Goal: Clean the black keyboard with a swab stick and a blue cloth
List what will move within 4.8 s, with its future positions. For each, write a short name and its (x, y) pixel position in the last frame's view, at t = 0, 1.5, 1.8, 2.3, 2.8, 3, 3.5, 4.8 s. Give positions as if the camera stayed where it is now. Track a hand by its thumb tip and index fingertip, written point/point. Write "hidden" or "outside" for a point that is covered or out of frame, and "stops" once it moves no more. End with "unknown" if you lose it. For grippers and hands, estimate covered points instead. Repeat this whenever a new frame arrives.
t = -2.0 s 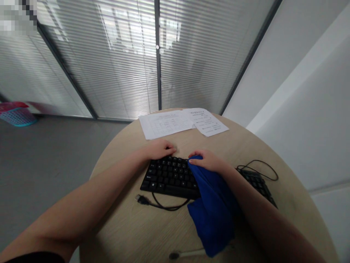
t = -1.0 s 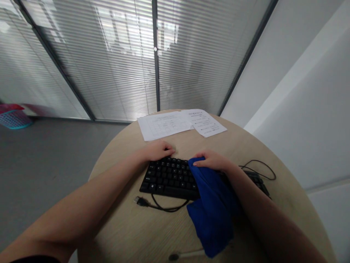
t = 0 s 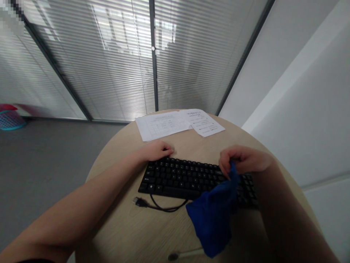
blue cloth: (213, 215) (211, 209) (212, 208) (211, 208) (211, 209) (212, 208) stops
right hand: (225, 173)/(221, 172) (199, 163)/(199, 163) (199, 160)/(199, 161) (199, 161)/(200, 163) (199, 164)/(199, 163) (199, 164)/(198, 162) (198, 164)/(199, 164) (197, 161)/(198, 161)

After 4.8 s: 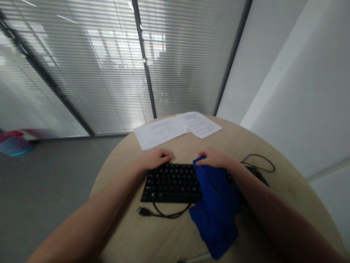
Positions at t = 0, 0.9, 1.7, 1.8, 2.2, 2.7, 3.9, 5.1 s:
blue cloth: (216, 207) (238, 206) (221, 210) (221, 210) (220, 209) (220, 209) (215, 207) (216, 211)
left hand: (173, 157)/(164, 164) (172, 157)/(165, 164) (173, 158)/(165, 164) (172, 158)/(165, 164) (172, 158)/(165, 164) (173, 157)/(165, 164) (190, 174)/(193, 165) (185, 170)/(192, 166)
right hand: (197, 164)/(198, 163) (302, 191)/(282, 185) (210, 167)/(206, 165) (209, 168)/(204, 165) (209, 166)/(207, 166) (208, 166)/(206, 165) (209, 171)/(202, 167) (210, 170)/(205, 168)

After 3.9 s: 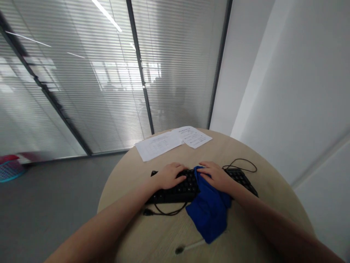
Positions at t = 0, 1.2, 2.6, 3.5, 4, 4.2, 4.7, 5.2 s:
right hand: (202, 175)/(196, 172) (203, 173)/(199, 173) (203, 175)/(198, 171) (210, 173)/(206, 171) (211, 173)/(203, 171) stops

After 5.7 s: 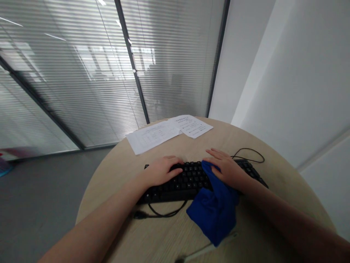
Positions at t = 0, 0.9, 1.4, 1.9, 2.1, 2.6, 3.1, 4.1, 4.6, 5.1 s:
left hand: (181, 170)/(184, 166) (181, 170)/(184, 166) (182, 168)/(184, 166) (181, 167)/(184, 166) (182, 170)/(185, 164) (180, 170)/(181, 160) (181, 170)/(180, 158) unknown
right hand: (212, 167)/(203, 161) (212, 166)/(203, 162) (212, 167)/(203, 162) (218, 165)/(210, 165) (219, 166)/(210, 164) (215, 167)/(208, 165) (214, 167)/(208, 165) (213, 166)/(208, 164) (214, 166)/(208, 163) (220, 167)/(213, 165)

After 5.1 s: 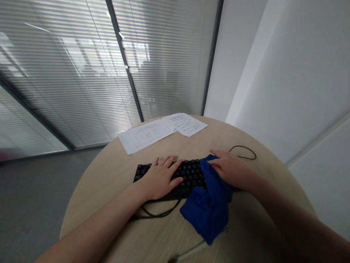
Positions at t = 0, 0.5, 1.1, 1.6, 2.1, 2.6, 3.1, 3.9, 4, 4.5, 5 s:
right hand: (214, 165)/(207, 164) (211, 166)/(205, 160) (210, 165)/(205, 162) (216, 166)/(211, 165) (221, 171)/(217, 170) (218, 160)/(213, 161) (217, 164)/(212, 163) (220, 166)/(214, 165) (220, 166)/(214, 165) (221, 168)/(214, 167) (222, 165)/(215, 164)

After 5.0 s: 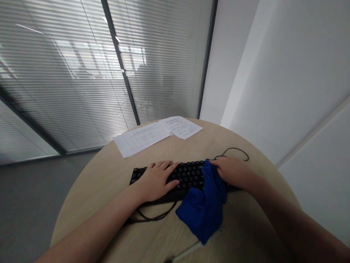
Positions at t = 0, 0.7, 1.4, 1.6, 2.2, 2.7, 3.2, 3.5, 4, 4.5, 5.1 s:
blue cloth: (205, 203) (212, 194) (211, 198) (213, 200) (212, 201) (213, 200) (213, 200) (213, 201) (212, 202) (212, 202) (218, 181)
right hand: (217, 167)/(211, 166) (225, 152)/(220, 151) (216, 164)/(211, 164) (218, 168)/(212, 167) (219, 169)/(212, 167) (223, 169)/(214, 166) (225, 170)/(214, 165) (224, 172)/(218, 170) (223, 171)/(219, 170) (224, 170)/(219, 169) (233, 143)/(225, 140)

